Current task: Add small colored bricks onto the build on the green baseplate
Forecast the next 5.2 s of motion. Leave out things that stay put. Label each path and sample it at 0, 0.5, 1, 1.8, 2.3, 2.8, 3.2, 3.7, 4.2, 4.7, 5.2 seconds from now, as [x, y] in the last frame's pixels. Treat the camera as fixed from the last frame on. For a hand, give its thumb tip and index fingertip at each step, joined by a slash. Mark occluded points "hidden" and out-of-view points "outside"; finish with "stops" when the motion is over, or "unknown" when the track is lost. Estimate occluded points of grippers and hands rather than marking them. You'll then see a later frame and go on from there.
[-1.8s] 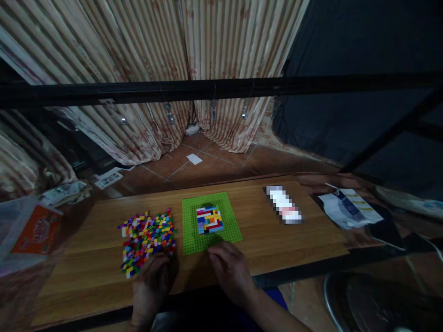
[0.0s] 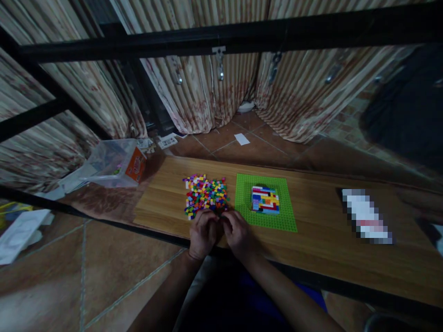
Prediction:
left hand: [212, 220]/[217, 220] [192, 222]/[182, 208] [207, 223]/[190, 206] [198, 226]/[189, 212] [202, 224]/[202, 223] [211, 215]/[215, 207] [214, 210]/[216, 204] [217, 223]/[216, 215] [214, 226]/[220, 219] [216, 228]/[216, 217] [217, 228]/[217, 215]
right hand: [225, 222]/[219, 216] [224, 223]/[221, 222] [213, 237]/[210, 231] [215, 233]/[214, 230] [216, 231]/[214, 228] [219, 231]/[214, 228] [217, 231]/[213, 229] [222, 229]/[216, 228] [222, 225]/[218, 221] stops

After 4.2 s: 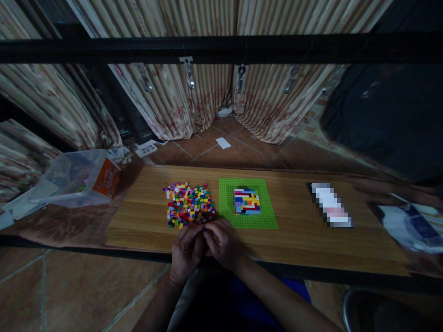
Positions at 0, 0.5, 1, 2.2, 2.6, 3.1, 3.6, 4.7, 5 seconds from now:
small blue brick: [202, 228] [204, 231] [204, 232] [237, 227] [264, 211] [257, 206] [256, 203] stops
right hand: [207, 234]/[203, 230] [208, 233]/[204, 230] [207, 233]/[202, 231] [240, 232]/[237, 227] [267, 213]/[264, 210] [260, 209]/[258, 206] [258, 204]/[257, 203] [257, 202]/[258, 201] [264, 204]/[264, 202]

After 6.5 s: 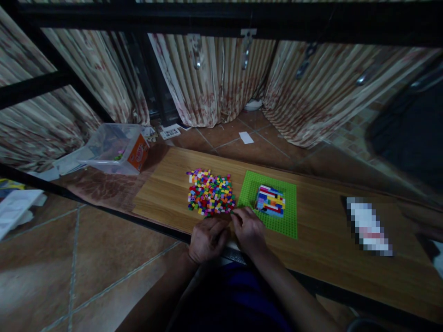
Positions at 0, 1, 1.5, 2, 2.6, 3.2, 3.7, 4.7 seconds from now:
right hand: [234, 215]/[230, 214] [281, 208]/[278, 206] [278, 202]/[276, 202] [275, 201]/[277, 199] [275, 206]/[281, 198] [265, 206]/[260, 199] [237, 200]/[230, 198] [239, 198]/[232, 198]

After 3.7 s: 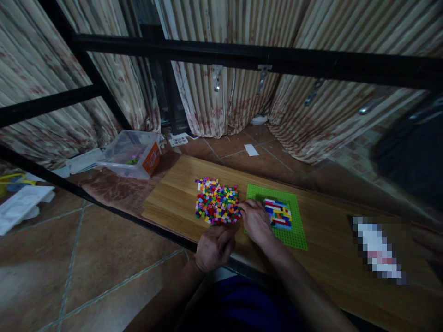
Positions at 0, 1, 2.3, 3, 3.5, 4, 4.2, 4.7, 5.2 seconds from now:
small red brick: hidden hidden [291, 219] [279, 214] [279, 215] hidden hidden hidden hidden
right hand: [243, 210]/[236, 208] [245, 209]/[238, 209] [295, 223]/[290, 219] [282, 215]/[277, 214] [282, 215]/[281, 212] [287, 214]/[291, 206] [285, 214]/[288, 206] [284, 215]/[285, 207] [291, 217]/[292, 209]

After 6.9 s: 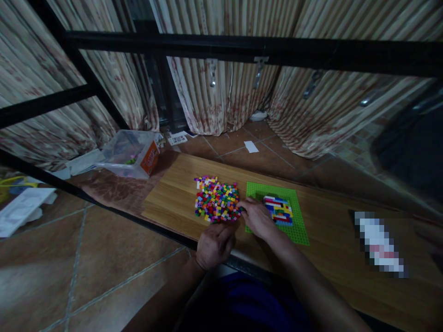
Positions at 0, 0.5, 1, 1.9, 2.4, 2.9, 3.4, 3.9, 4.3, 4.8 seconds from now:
small pink brick: hidden [240, 208] [233, 225] [282, 211] [275, 208] [276, 206] [277, 206] hidden hidden hidden
right hand: [243, 211]/[236, 209] [244, 212]/[235, 205] [237, 232]/[228, 220] [287, 212]/[279, 211] [279, 211]/[268, 204] [279, 211]/[270, 202] [280, 208]/[277, 202] [281, 208]/[284, 200] stops

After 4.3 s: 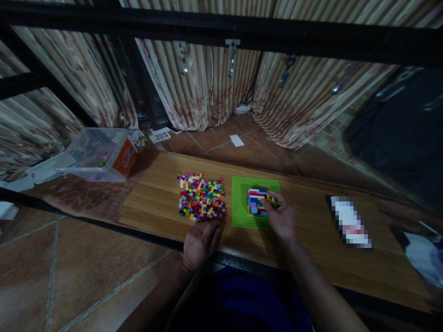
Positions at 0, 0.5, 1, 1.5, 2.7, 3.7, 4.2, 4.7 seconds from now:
small purple brick: hidden hidden hidden [216, 226] [264, 203] stops
right hand: [264, 199]/[267, 193] [267, 199]/[269, 193] [232, 229]/[227, 224] [218, 229]/[214, 226] [266, 203]/[261, 207] [268, 199]/[266, 200] stops

